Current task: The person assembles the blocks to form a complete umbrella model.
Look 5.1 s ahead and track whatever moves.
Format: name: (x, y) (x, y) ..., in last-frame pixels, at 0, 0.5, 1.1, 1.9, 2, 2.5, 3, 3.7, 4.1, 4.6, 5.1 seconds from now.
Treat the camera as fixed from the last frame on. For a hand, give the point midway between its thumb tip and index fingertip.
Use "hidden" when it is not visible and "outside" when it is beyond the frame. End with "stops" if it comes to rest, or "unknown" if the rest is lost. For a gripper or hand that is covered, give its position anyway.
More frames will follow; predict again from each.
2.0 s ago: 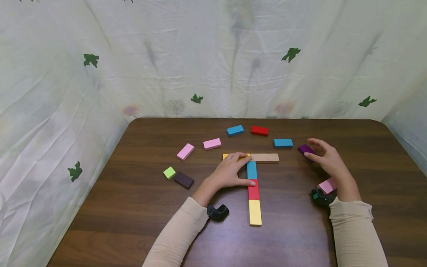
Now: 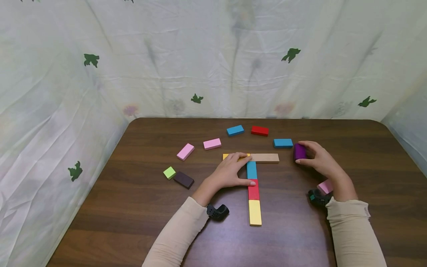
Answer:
purple block: (300, 152) (292, 153) (285, 155) (282, 154) stops
right hand: (291, 151) (283, 152) (278, 155) (275, 154) (274, 154) (274, 154) (276, 150) (279, 142) stops

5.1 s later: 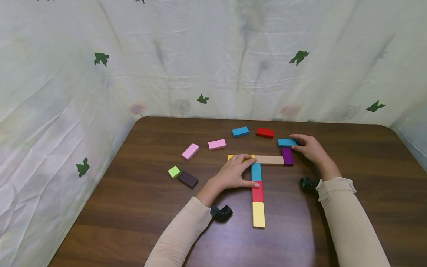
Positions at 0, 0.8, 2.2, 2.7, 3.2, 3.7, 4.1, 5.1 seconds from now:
blue block: (287, 143) (282, 141) stops
right hand: (284, 142) (279, 140) (275, 140) (275, 140) stops

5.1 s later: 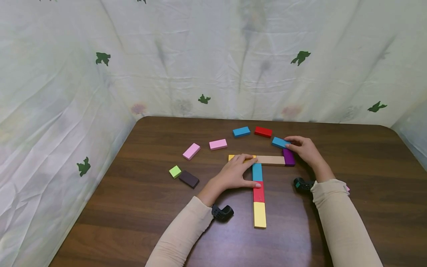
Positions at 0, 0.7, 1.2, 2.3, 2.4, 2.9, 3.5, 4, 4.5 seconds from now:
right hand: (279, 142) (272, 134) (264, 132) (262, 131) (262, 131) (261, 131) (261, 134) stops

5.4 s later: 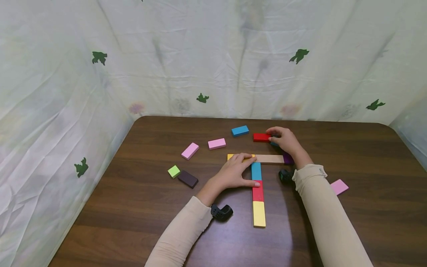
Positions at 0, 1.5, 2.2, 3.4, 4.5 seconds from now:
right hand: (261, 135) (271, 127) (275, 140) (274, 149) (273, 149)

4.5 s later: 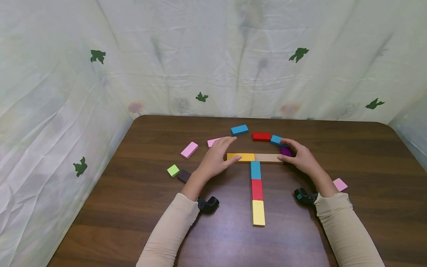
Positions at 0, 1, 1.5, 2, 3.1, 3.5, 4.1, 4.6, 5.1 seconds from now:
pink block: (189, 150) (189, 150) (190, 149) (192, 151) (194, 149) (201, 146) (214, 148) (218, 152) (220, 153)
left hand: (232, 148) (188, 143) (186, 147) (187, 149) (190, 149) (198, 147) (210, 149) (214, 152) (217, 154)

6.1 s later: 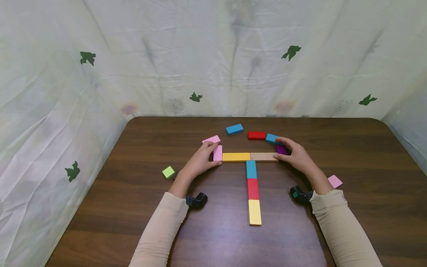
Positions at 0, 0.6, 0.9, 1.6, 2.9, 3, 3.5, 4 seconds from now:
pink block: (211, 139) (211, 139) (211, 139) (211, 139) (214, 137) (217, 137) (223, 136) (223, 137)
left hand: (214, 153) (214, 153) (210, 149) (203, 142) (205, 139) (206, 139) (213, 138) (213, 138)

